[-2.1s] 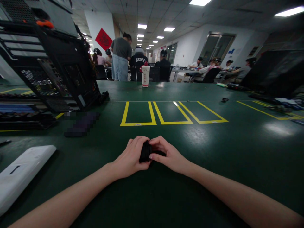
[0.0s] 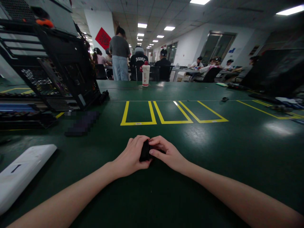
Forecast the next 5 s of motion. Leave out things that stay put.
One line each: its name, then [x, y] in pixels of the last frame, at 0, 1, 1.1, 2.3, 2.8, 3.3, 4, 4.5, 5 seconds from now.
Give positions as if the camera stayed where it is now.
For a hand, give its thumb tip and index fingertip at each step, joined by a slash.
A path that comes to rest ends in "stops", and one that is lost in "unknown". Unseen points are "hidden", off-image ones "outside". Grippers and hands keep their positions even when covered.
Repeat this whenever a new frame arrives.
right hand: [151, 153]/[149, 146] [152, 157]/[149, 146] [152, 158]/[149, 146] [152, 158]/[149, 147] [152, 160]/[150, 146] [151, 156]/[148, 143] [152, 159]/[149, 145] [152, 158]/[149, 145] [152, 156]/[149, 143]

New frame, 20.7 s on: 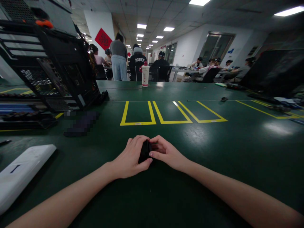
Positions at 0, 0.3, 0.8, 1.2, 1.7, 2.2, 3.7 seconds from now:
left hand: [150, 159]/[152, 142] [150, 163]/[153, 142] [149, 165]/[153, 144] [148, 164]/[152, 143] [148, 165]/[150, 137] [148, 164]/[151, 136] [144, 162]/[150, 143]
right hand: [151, 155]/[148, 144] [152, 157]/[151, 148] [152, 163]/[149, 150] [151, 158]/[148, 144] [151, 158]/[149, 147] [152, 158]/[150, 149] [152, 163]/[150, 148]

